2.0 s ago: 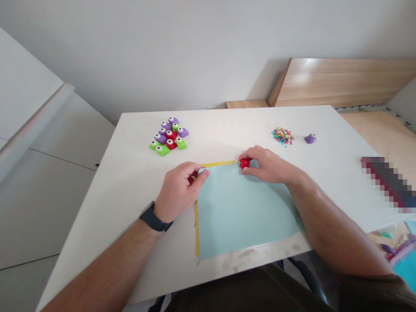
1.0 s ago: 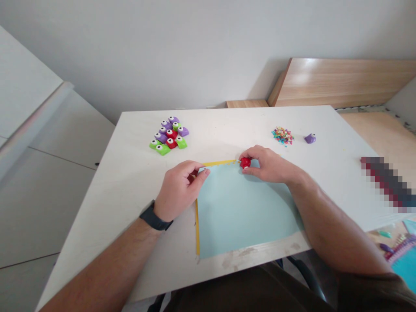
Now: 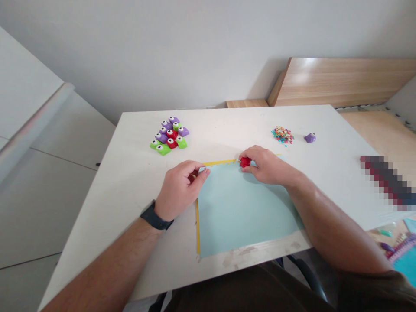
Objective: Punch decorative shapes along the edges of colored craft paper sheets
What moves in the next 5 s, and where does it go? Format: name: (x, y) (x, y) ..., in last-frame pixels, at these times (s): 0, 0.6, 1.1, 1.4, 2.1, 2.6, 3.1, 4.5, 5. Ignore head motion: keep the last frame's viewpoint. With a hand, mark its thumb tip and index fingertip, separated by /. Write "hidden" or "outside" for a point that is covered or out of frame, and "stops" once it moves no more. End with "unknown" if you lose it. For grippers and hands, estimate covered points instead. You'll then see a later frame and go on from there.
right hand: (244, 169)/(242, 166) (244, 169)/(240, 164) (245, 166)/(240, 160) (244, 165)/(238, 158) (244, 158)/(238, 156) (246, 155)/(238, 155) stops

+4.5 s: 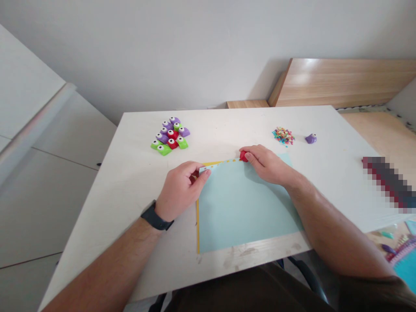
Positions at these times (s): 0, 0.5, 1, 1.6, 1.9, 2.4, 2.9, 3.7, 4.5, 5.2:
right hand: (247, 155)/(238, 155) (247, 153)/(239, 155) (245, 155)/(239, 153) (246, 153)/(240, 153) (246, 154)/(240, 152) (247, 152)/(240, 153) (245, 154)/(238, 150) (244, 158)/(236, 151) (246, 152)/(239, 150) (244, 153)/(241, 146)

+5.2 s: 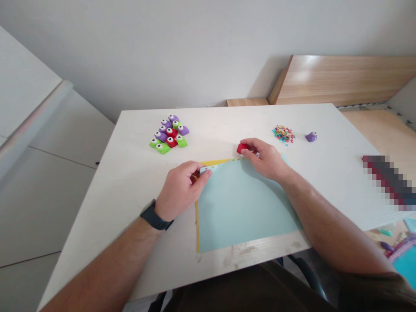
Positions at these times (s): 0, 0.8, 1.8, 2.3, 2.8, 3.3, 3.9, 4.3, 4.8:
red craft punch: (242, 149) (250, 144) (254, 146) (250, 152) (252, 153) (256, 151) (259, 151) (289, 130) (307, 127)
left hand: (210, 173)/(207, 173) (213, 178)/(211, 176) (212, 176)/(209, 175) (215, 168)/(216, 159) (247, 158)/(248, 156) (249, 156)/(250, 157) (253, 156)/(252, 157) (258, 147)/(256, 149) (278, 137)/(276, 141)
right hand: (244, 151)/(241, 144) (254, 138)/(246, 139) (258, 137)/(249, 142) (252, 142)/(243, 147) (253, 143)/(245, 148) (257, 141)/(248, 147) (258, 137)/(250, 146) (295, 122)/(288, 123) (316, 120)/(309, 118)

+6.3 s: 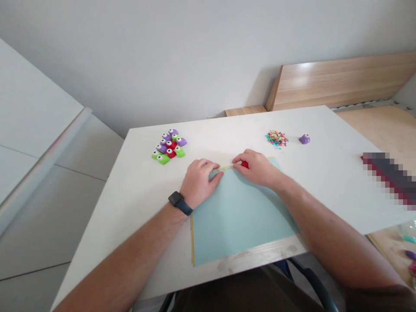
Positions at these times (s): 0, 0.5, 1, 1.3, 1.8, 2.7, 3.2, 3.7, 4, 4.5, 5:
red craft punch: (244, 164) (242, 165) (239, 166) (239, 166) (240, 165) (244, 159) (282, 141) (257, 155) (251, 161) (254, 160) (253, 151)
left hand: (222, 172)/(221, 169) (220, 173)/(221, 174) (220, 174)/(221, 176) (220, 174)/(221, 176) (220, 174)/(221, 176) (220, 174)/(221, 175) (219, 173)/(221, 174) (219, 171)/(220, 173) (218, 171)/(219, 171) (202, 176)/(197, 172) (201, 177)/(197, 177)
right hand: (236, 164)/(233, 164) (234, 165)/(230, 165) (231, 167)/(229, 169) (231, 165)/(230, 169) (232, 164)/(231, 168) (237, 156)/(236, 159) (277, 142)/(278, 143) (249, 156)/(247, 155) (244, 164)/(243, 165) (246, 162)/(245, 164) (251, 154)/(244, 147)

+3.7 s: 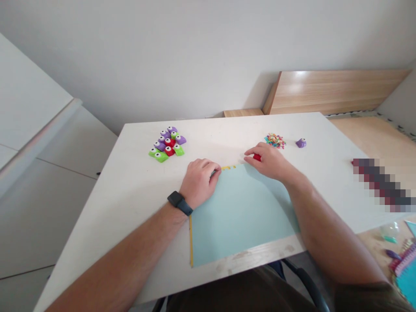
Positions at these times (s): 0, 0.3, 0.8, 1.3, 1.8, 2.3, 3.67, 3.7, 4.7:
red craft punch: (257, 157) (250, 163) (253, 161) (253, 152) (244, 157) (244, 158) (242, 167) stops
left hand: (219, 171)/(220, 173) (218, 171)/(219, 171) (202, 175)/(196, 171) (201, 177)/(197, 177) stops
right hand: (249, 157)/(247, 156) (244, 165)/(243, 166) (246, 163)/(245, 165) (251, 155)/(245, 148) (242, 164)/(239, 152) (243, 167)/(239, 153) (241, 175)/(237, 168) stops

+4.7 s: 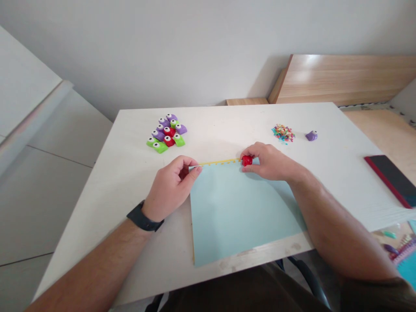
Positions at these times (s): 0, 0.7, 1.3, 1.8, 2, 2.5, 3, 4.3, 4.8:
right hand: (243, 169)/(244, 164) (244, 169)/(244, 164) (243, 169)/(242, 163) (245, 167)/(241, 160) (244, 167)/(240, 159) (242, 165)/(238, 156) (245, 155)/(240, 157) (243, 153)/(239, 154) (245, 149)/(239, 152)

